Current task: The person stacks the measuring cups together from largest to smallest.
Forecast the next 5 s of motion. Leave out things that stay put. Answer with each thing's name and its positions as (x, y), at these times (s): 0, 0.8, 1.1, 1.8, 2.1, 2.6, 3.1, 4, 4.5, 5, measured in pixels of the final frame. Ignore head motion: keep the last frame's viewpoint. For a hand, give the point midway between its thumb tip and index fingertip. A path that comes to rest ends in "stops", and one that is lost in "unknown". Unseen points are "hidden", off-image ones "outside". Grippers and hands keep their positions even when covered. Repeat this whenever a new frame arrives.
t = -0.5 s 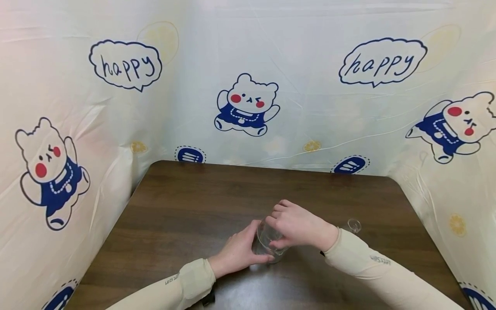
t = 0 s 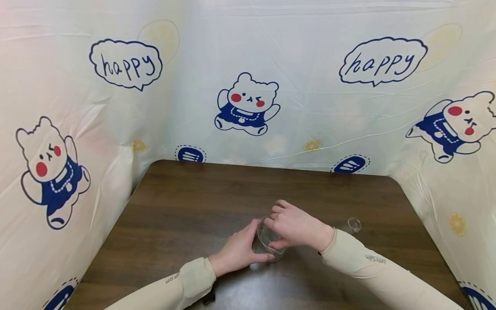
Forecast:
right hand: (263, 236) (263, 238) (262, 238) (262, 238) (262, 238) (262, 238) (262, 238) (274, 230) (292, 221) (309, 222)

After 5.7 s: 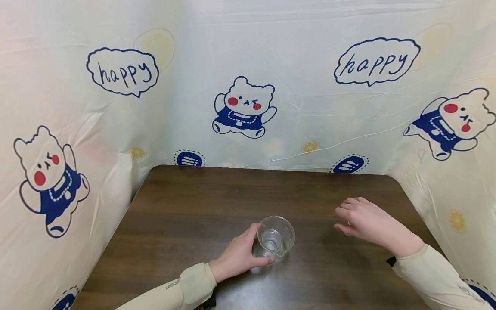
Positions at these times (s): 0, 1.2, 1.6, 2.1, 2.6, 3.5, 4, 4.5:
right hand: (331, 224) (349, 227) (346, 227) (346, 227) (345, 226) (350, 230) stops

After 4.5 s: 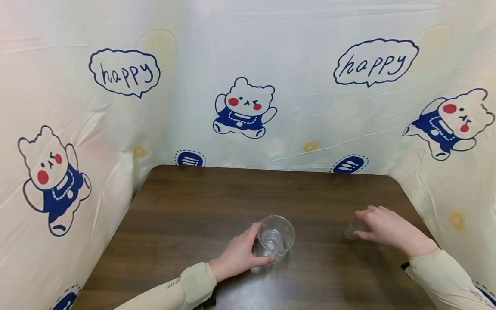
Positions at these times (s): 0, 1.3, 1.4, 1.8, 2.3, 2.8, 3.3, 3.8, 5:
small clear glass beaker: (354, 229) (346, 229) (344, 229) (338, 227) (330, 225) (323, 223) (314, 222) (304, 221) (284, 225)
right hand: (350, 232) (343, 230) (342, 230) (337, 229) (328, 227) (319, 225) (310, 224) (299, 222) (279, 225)

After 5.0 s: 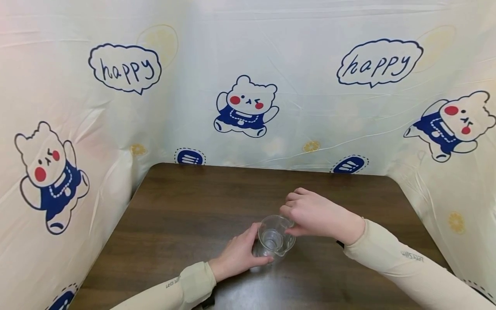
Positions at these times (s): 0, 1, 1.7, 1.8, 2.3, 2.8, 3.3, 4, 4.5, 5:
small clear glass beaker: (286, 225) (275, 233) (273, 236) (272, 237) (271, 238) (271, 238) (271, 240) stops
right hand: (280, 225) (272, 233) (269, 237) (268, 238) (266, 239) stops

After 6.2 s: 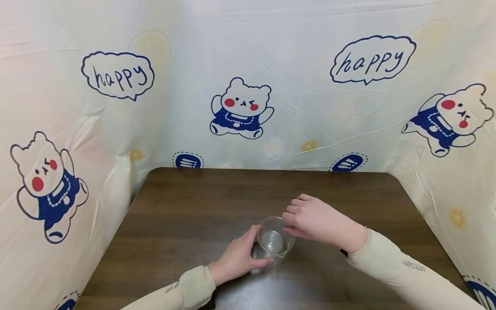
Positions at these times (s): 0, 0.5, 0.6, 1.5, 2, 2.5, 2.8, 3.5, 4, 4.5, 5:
left hand: (262, 244) (262, 246) (262, 246) (262, 246) (262, 246) (262, 246) (261, 246) (260, 244) (238, 230) (223, 220) (218, 221)
right hand: (281, 228) (300, 225) (302, 224) (311, 217) (316, 220) stops

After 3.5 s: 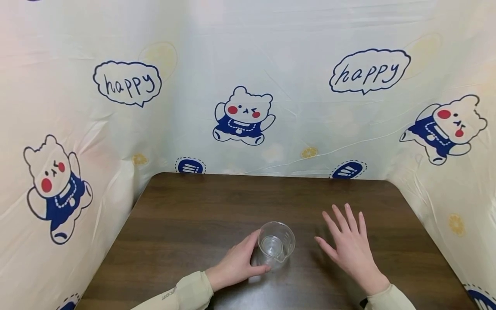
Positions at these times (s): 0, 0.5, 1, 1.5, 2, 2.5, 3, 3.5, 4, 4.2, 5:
left hand: (261, 248) (239, 234) (225, 224) (219, 225) stops

